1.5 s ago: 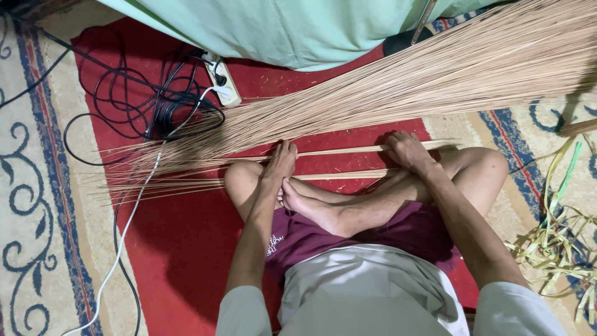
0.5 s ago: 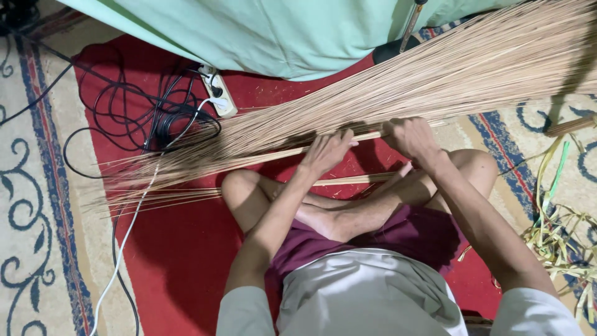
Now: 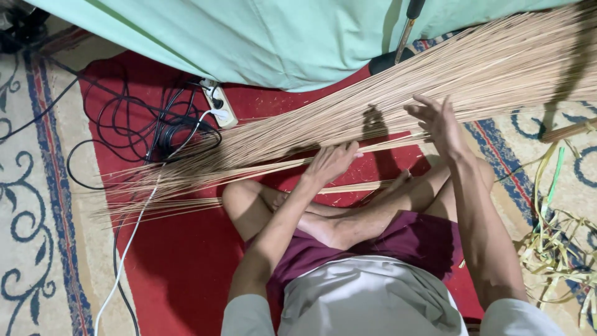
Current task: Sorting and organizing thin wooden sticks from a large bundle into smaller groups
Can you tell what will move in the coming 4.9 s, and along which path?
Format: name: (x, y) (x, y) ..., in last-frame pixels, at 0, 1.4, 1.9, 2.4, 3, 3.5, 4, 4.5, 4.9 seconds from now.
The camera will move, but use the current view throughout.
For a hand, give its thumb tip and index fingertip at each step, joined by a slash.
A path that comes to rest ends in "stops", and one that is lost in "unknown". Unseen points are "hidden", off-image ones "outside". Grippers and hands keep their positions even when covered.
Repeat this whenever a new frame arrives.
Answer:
small bunch of thin wooden sticks: (289, 164) (281, 180) (279, 180) (281, 178) (286, 179) (283, 180) (282, 176) stops
left hand: (355, 156)/(353, 152) (318, 195)/(316, 176) (317, 187)/(315, 179) (323, 185)/(318, 175) (328, 183)/(320, 175) (324, 175)/(318, 171) (340, 173)/(334, 159) (363, 163)/(354, 161) (363, 160)/(356, 160)
right hand: (457, 95)/(413, 94) (407, 162)/(406, 160) (407, 163)/(405, 157) (404, 163)/(406, 156) (409, 161)/(408, 157) (391, 171)/(396, 157) (399, 155)/(403, 149) (472, 125)/(480, 133) (401, 150)/(395, 131)

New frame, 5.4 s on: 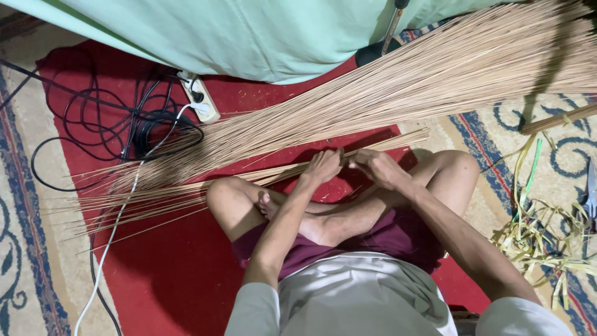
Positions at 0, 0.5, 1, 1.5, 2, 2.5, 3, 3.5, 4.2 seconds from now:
left hand: (341, 166)/(339, 157) (342, 167)/(340, 163) (345, 164)/(337, 159) (348, 160)/(339, 154) (345, 160)/(338, 152) (350, 164)/(342, 152) (361, 156)/(362, 153) (343, 181)/(342, 182) (352, 169)/(355, 138)
right hand: (351, 168)/(355, 170) (337, 182)/(337, 180) (520, 100)/(516, 98) (416, 109)/(413, 119) (394, 118)/(386, 127) (384, 159)/(390, 151) (386, 158)/(393, 151) (391, 152)/(396, 146) (393, 149)/(395, 143)

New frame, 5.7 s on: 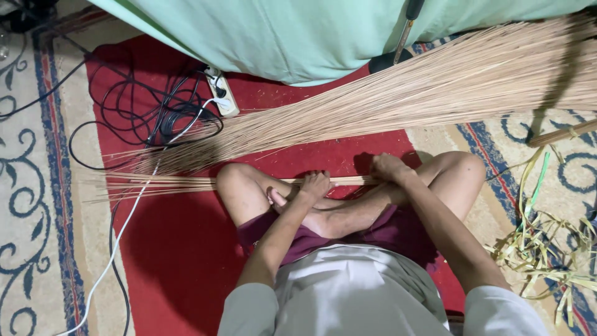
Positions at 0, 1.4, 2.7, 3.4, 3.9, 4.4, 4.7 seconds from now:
small bunch of thin wooden sticks: (290, 183) (306, 190) stops
single long thin wooden stick: hidden (329, 132) (283, 156) (270, 173) (275, 170) (282, 171) (289, 173)
left hand: (335, 181)/(326, 176) (305, 140)/(307, 141) (243, 166)/(257, 159) (250, 177)/(253, 174) (246, 175)/(252, 176) (254, 174)/(258, 178) (233, 173)/(254, 183)
right hand: (368, 177)/(371, 170) (360, 112)/(362, 119) (342, 127)/(335, 134) (331, 139)/(326, 146) (342, 145)/(336, 149) (339, 149)/(332, 155) (332, 156)/(324, 162)

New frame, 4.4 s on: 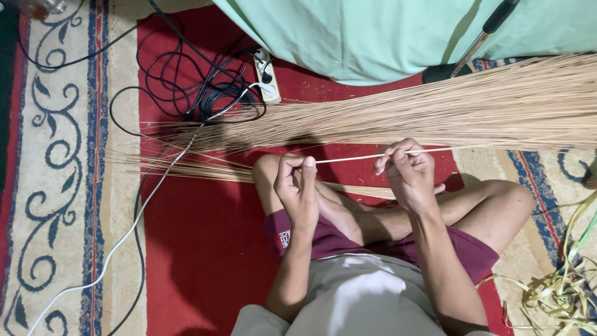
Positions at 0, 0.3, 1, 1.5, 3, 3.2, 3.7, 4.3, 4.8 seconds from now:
single long thin wooden stick: (336, 161) (343, 164) (344, 158) (345, 160) (362, 156) (362, 158) (360, 154) (358, 157) (358, 159)
left hand: (309, 159)/(312, 164) (287, 154)/(306, 168) (314, 161)/(314, 156) (312, 162)/(317, 162) (321, 158)/(343, 160) (327, 159)/(349, 160) (309, 155)/(330, 154) (309, 154)/(331, 156) (315, 161)/(334, 165)
right hand: (399, 148)/(388, 153) (391, 155)/(380, 159) (398, 151)/(388, 154) (398, 153)/(387, 156) (410, 146)/(402, 127) (394, 151)/(388, 133) (405, 150)/(397, 133) stops

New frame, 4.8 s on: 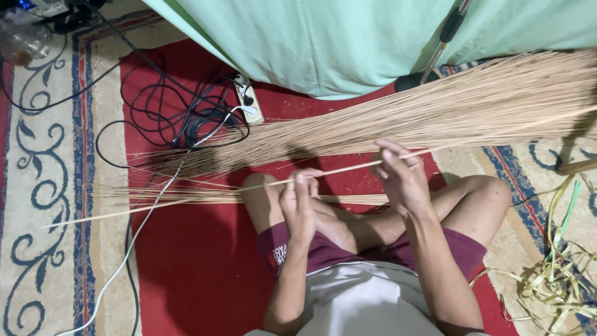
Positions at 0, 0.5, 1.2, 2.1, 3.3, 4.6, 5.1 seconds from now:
single long thin wooden stick: (340, 170) (341, 170) (346, 180) (352, 180) (349, 181) (360, 183) (361, 184)
left hand: (300, 175)/(319, 177) (282, 175)/(305, 176) (316, 178)/(337, 176) (313, 177)/(332, 178) (310, 180)/(318, 171) (320, 183)/(338, 186) (323, 182)/(338, 183)
right hand: (384, 158)/(378, 143) (400, 151)/(395, 141) (398, 171)/(393, 162) (412, 171)/(408, 155) (400, 180)/(395, 172) (396, 177)/(382, 176) (400, 182)/(388, 179)

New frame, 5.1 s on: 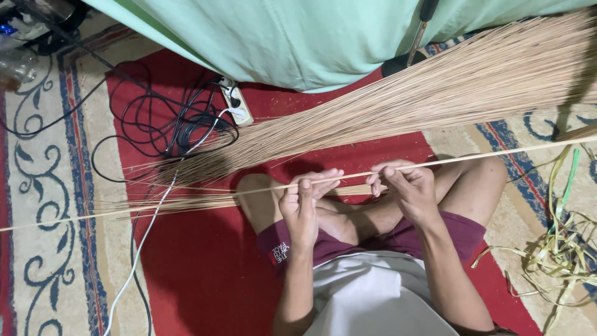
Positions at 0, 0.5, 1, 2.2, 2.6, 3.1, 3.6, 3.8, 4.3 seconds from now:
single long thin wooden stick: (345, 176) (347, 181) (341, 186) (343, 197) (344, 197) (347, 192) (349, 195) (350, 188) (354, 185)
left hand: (305, 179)/(321, 178) (294, 181)/(313, 182) (294, 191)/(313, 191) (324, 204)/(341, 208) (319, 202)/(335, 206) (303, 197)/(321, 196) (309, 193)/(318, 196) (283, 189)/(299, 192) (300, 185)/(312, 185)
right hand: (384, 170)/(372, 169) (379, 181)/(373, 177) (366, 183)/(360, 180) (393, 163)/(382, 176) (362, 188)/(361, 185) (388, 185)/(365, 179) (365, 196)/(357, 187) (415, 193)/(389, 179) (378, 189)/(372, 177)

